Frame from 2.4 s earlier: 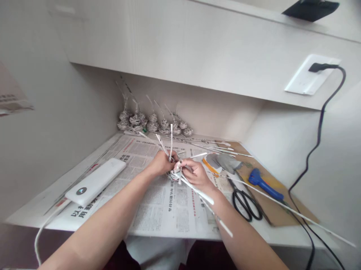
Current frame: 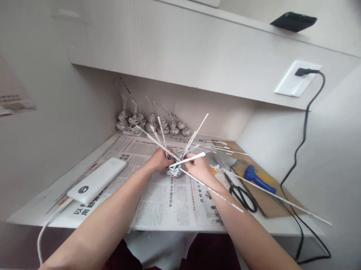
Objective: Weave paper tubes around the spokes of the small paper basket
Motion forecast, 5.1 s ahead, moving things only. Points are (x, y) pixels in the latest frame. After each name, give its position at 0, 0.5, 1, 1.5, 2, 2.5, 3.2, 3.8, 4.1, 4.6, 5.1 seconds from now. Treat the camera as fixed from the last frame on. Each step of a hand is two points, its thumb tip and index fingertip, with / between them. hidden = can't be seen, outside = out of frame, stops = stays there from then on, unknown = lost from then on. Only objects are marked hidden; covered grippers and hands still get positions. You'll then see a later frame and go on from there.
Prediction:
long paper weaving tube: (265, 193) (268, 190) (266, 194) (266, 196) (268, 192) (268, 192) (268, 189) (267, 188) (266, 188) (262, 181) (263, 183)

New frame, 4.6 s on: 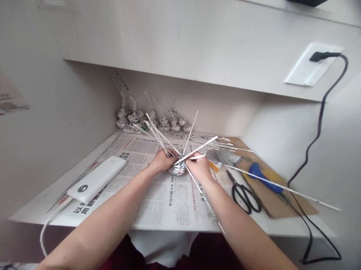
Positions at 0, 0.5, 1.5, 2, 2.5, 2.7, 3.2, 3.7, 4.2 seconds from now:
long paper weaving tube: (268, 181) (269, 182) (278, 199) (277, 199) (275, 188) (275, 187) (275, 189) (275, 189) (263, 177)
right hand: (188, 160)/(185, 158) (191, 157)/(189, 157) (183, 160)/(180, 156) (184, 158)/(182, 158) (179, 162)/(178, 159) (178, 165)/(179, 159) (178, 162)/(180, 160) (177, 166)/(179, 160) (195, 148)/(192, 149)

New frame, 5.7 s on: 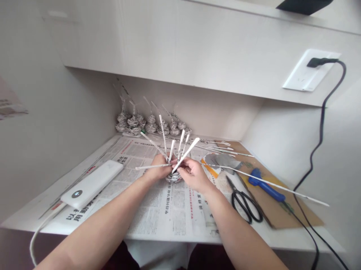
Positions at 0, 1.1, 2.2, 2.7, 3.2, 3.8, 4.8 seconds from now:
long paper weaving tube: (259, 179) (263, 182) (258, 180) (256, 177) (256, 174) (260, 176) (270, 154)
right hand: (177, 169)/(172, 164) (181, 166)/(179, 162) (184, 169)/(184, 171) (184, 170)/(180, 169) (175, 180)/(177, 159) (186, 164)/(187, 166) (185, 168)/(185, 167)

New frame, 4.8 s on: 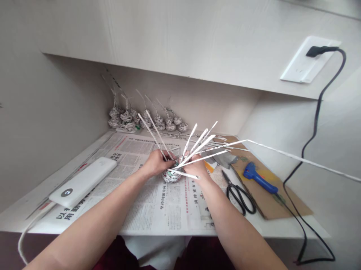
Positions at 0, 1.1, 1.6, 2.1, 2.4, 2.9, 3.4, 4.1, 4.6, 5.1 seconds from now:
long paper weaving tube: (265, 147) (254, 185) (252, 172) (249, 161) (249, 163) (247, 181) (223, 199) (216, 203) (216, 203) (223, 205)
left hand: (174, 163)/(177, 160) (173, 158)/(175, 159) (170, 160)/(176, 161) (169, 162)/(174, 162) (167, 162)/(175, 164) (172, 161)/(173, 155) (174, 163)/(175, 162) (173, 162)/(177, 161) (170, 161)/(176, 158) (171, 160)/(175, 159)
right hand: (181, 163)/(181, 162) (183, 152)/(184, 150) unknown

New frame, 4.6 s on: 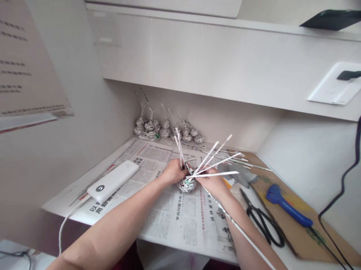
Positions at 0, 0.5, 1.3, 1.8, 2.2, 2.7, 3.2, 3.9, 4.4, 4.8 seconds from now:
long paper weaving tube: (236, 224) (244, 228) (273, 193) (277, 202) (285, 218) (289, 229) (289, 229) (288, 238) (274, 200) (274, 202)
left hand: (187, 171)/(193, 170) (188, 171)/(192, 171) (183, 164)/(186, 163) (184, 166)/(187, 165) (184, 164)/(189, 163) (189, 169)/(194, 169) (191, 170)/(194, 171) (188, 169)/(189, 169) stops
right hand: (194, 174)/(196, 174) (195, 174)/(196, 176) (200, 163)/(197, 167) (194, 171)/(190, 168) (201, 169)/(198, 170) (199, 172)/(196, 175) (197, 170)/(198, 171) (199, 173)/(195, 170) (200, 170)/(199, 166) (197, 170)/(194, 168)

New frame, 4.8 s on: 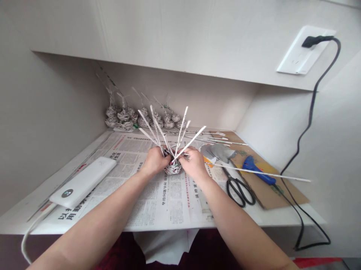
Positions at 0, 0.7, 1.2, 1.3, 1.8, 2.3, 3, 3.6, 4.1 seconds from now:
left hand: (169, 156)/(173, 153) (169, 156)/(174, 154) (171, 155)/(173, 154) (172, 155)/(173, 154) (170, 153)/(171, 153) (171, 157)/(174, 154) (171, 162)/(179, 161) (171, 164)/(179, 164) (170, 160)/(176, 156)

